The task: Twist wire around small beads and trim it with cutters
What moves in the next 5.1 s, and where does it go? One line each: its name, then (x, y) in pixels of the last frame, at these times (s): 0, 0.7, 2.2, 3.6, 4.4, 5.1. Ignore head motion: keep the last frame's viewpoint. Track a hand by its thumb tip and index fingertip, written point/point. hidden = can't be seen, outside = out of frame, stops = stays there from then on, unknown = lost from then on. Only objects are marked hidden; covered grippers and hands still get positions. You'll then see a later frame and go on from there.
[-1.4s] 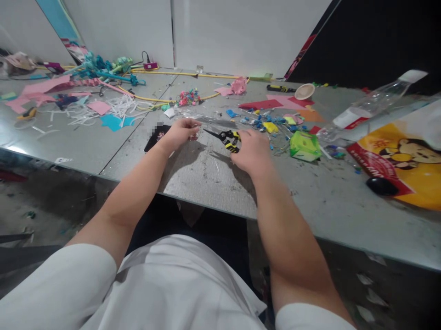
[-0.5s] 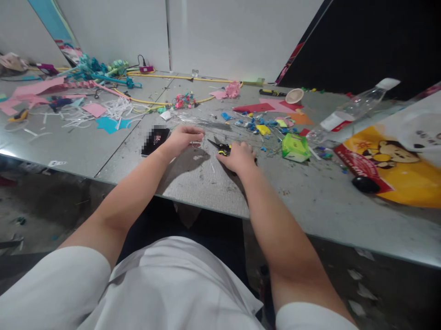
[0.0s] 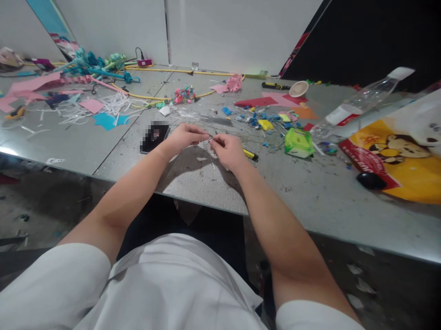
left hand: (209, 137)/(206, 137) (210, 143)/(204, 139) (207, 139)/(208, 134) (211, 140)/(209, 138) (210, 143)/(207, 141) (208, 148)/(210, 146)

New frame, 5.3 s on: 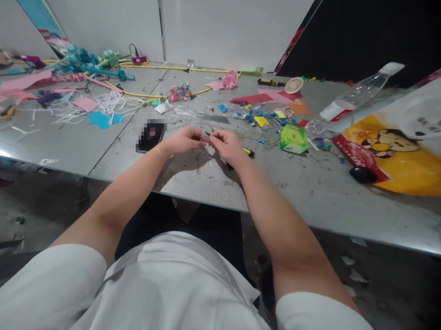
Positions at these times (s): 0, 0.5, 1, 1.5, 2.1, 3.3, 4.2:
black and yellow pliers: (247, 151) (247, 151) (247, 151) (226, 147) (223, 137) (218, 140) (224, 141)
thin wire with small beads: (209, 143) (208, 141) (208, 142) (203, 137) (197, 121) (195, 119) (199, 142)
left hand: (206, 147)/(205, 146) (208, 141)/(204, 145) (206, 144)/(202, 147) (205, 138)/(204, 135) (202, 125)/(198, 122) (196, 121)/(193, 122) (202, 131)/(199, 135)
right hand: (204, 137)/(208, 143) (203, 140)/(206, 144) (201, 141)/(209, 145) (229, 158)/(230, 150) (219, 145)/(216, 140) (214, 143)/(215, 146) (216, 146)/(225, 138)

